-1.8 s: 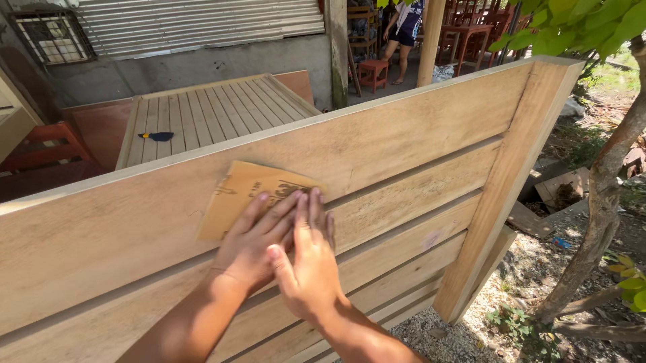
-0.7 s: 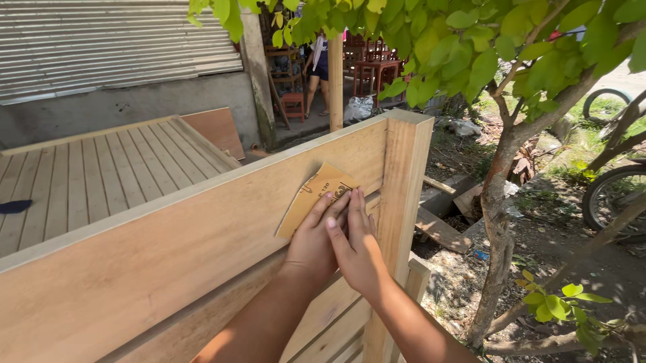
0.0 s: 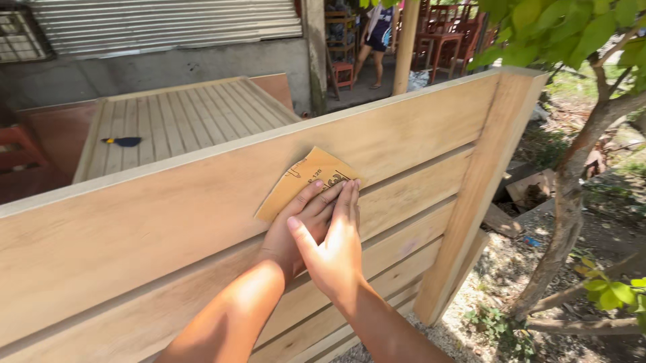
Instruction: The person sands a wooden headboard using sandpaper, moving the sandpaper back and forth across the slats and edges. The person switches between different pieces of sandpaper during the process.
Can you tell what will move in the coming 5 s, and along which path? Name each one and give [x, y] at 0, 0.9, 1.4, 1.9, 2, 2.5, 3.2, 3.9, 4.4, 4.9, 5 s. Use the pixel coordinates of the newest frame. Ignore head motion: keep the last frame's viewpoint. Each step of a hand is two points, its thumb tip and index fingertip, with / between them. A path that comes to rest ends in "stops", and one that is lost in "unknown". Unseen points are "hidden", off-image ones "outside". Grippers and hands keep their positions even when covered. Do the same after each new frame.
tan sandpaper sheet: [306, 188] outside [340, 154] [442, 124] [417, 132] [145, 226] outside [393, 142] [397, 138] [385, 140] [386, 141]
left hand: [324, 237]/[345, 201] [71, 345]/[104, 282] [353, 213]/[376, 174] [451, 171]/[467, 140] [418, 183]/[437, 149] [173, 285]/[200, 240] [54, 264]/[103, 232] [402, 195]/[423, 157] [407, 194]/[424, 159] [334, 175]/[341, 127] [336, 152]/[348, 106]
right hand: [291, 220]/[350, 182] outside/[74, 270] [332, 182]/[378, 152] [440, 141]/[464, 126] [405, 154]/[438, 134] [101, 286]/[190, 226] outside/[19, 304] [378, 168]/[426, 142] [409, 158]/[427, 143] [366, 176]/[397, 125] [368, 174]/[393, 125]

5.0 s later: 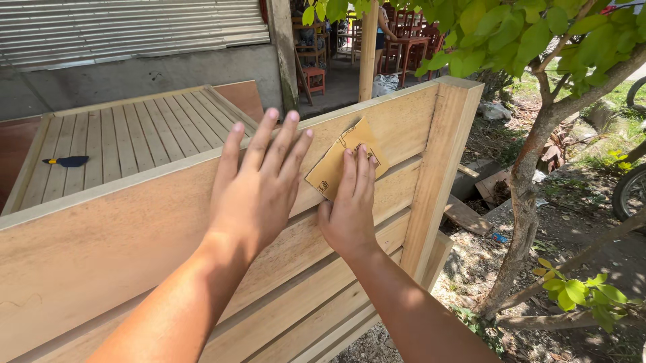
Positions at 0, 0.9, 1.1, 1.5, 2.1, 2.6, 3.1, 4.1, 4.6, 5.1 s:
tan sandpaper sheet: [345, 162] [414, 144] [411, 154] [404, 127] [397, 125] [393, 129] [395, 127] [395, 127] [378, 107] [364, 101]
left hand: [293, 178]/[301, 130] [321, 117]/[298, 141] [320, 116]/[296, 140] [310, 120]/[288, 145] [338, 137]/[335, 96] [368, 114]/[365, 100] [355, 80]/[331, 110] [351, 87]/[326, 118] [347, 90]/[326, 118] [345, 93]/[325, 117]
right hand: [330, 196]/[351, 147] [394, 124]/[411, 94] [392, 136]/[405, 108] [377, 156]/[410, 119] [383, 166]/[405, 123] [387, 157]/[393, 121] [378, 163]/[392, 119] [381, 147]/[382, 116] [374, 143]/[380, 111] [371, 151]/[377, 108]

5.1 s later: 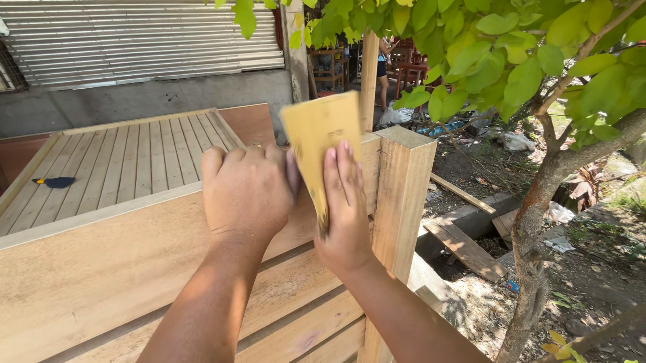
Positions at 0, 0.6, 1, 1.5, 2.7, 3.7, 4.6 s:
tan sandpaper sheet: [325, 151] [367, 197] [353, 173] [372, 138] [362, 134] [336, 153] [326, 185]
left hand: [290, 147]/[273, 171] [295, 151]/[273, 180] [298, 151]/[277, 175] [296, 150]/[275, 174] [297, 150]/[283, 150] [280, 185]/[276, 144] [210, 176]/[190, 203]
right hand: [333, 208]/[337, 161] [345, 218]/[355, 184] [349, 193]/[352, 161] [351, 183]/[362, 153] [345, 182]/[355, 144] [305, 202]/[326, 161] [290, 224]/[307, 185]

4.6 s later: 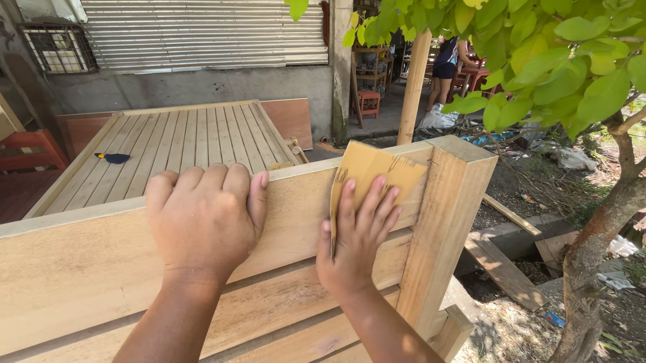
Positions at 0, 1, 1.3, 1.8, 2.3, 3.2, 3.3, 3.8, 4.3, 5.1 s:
tan sandpaper sheet: [370, 190] [409, 162] [379, 227] [350, 234] [342, 230] [404, 214] [419, 186] [380, 170] [282, 188] [277, 199]
left hand: [260, 170]/[238, 195] [274, 168]/[249, 193] [276, 167]/[254, 189] [273, 167]/[251, 189] [273, 166]/[253, 187] [270, 167]/[250, 191] [271, 170]/[251, 193] [271, 170]/[255, 189] [302, 242]/[294, 188] [297, 246]/[279, 191]
right hand: [330, 226]/[351, 187] [362, 200]/[386, 165] [346, 237]/[367, 200] [320, 244]/[335, 206] [310, 243]/[326, 203] [374, 226]/[381, 195] [382, 210]/[393, 178] [342, 207]/[353, 171] [248, 239]/[261, 191] [254, 245]/[262, 201]

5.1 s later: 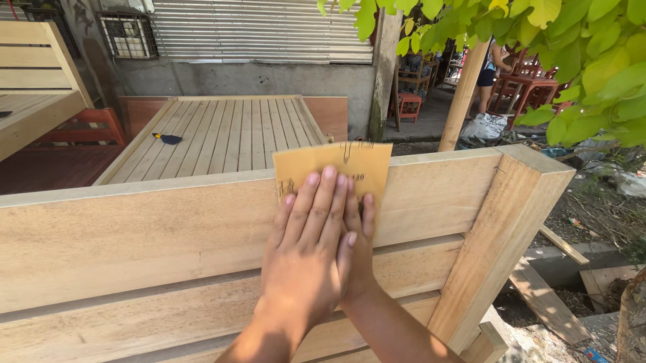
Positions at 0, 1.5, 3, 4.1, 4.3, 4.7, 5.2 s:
tan sandpaper sheet: [332, 192] [317, 173] [323, 158] [70, 221] [311, 227] [41, 294] [18, 285]
left hand: [350, 240]/[338, 184] [345, 214]/[358, 178] [333, 189]/[356, 156] [147, 231]/[125, 198] [299, 260]/[328, 235] [98, 308]/[123, 270] [106, 290]/[115, 258]
right hand: [303, 235]/[315, 192] [392, 195]/[401, 159] [389, 182]/[394, 145] [403, 174]/[417, 141] [386, 171]/[399, 139] [374, 175]/[389, 147] [371, 174]/[386, 143]

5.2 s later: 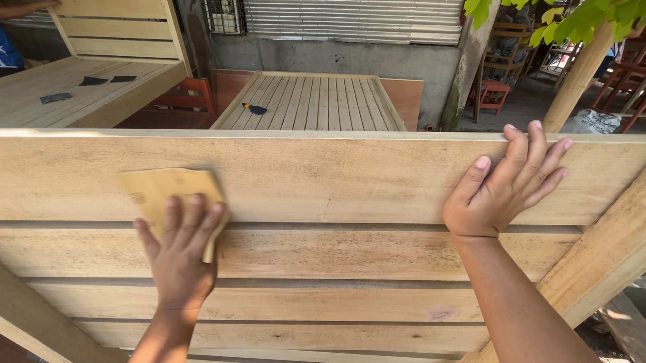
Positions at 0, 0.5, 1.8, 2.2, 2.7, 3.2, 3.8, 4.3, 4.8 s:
tan sandpaper sheet: [178, 210] [302, 148] [420, 127] [267, 156] [90, 160] [180, 178] [149, 189] [26, 136] outside
left hand: [231, 227]/[241, 202] [328, 194]/[351, 162] [445, 162]/[466, 128] [275, 181]/[310, 161] [147, 184]/[129, 151] [221, 196]/[226, 161] [182, 203]/[189, 170] [106, 175]/[98, 145] [27, 161]/[21, 130]
right hand: [488, 156]/[507, 126] [482, 158]/[507, 126] [474, 151]/[496, 121] [489, 150]/[507, 123] [265, 164]/[282, 129] [233, 173]/[258, 128] [247, 158]/[266, 123] [250, 152]/[274, 124] [223, 153]/[263, 124]

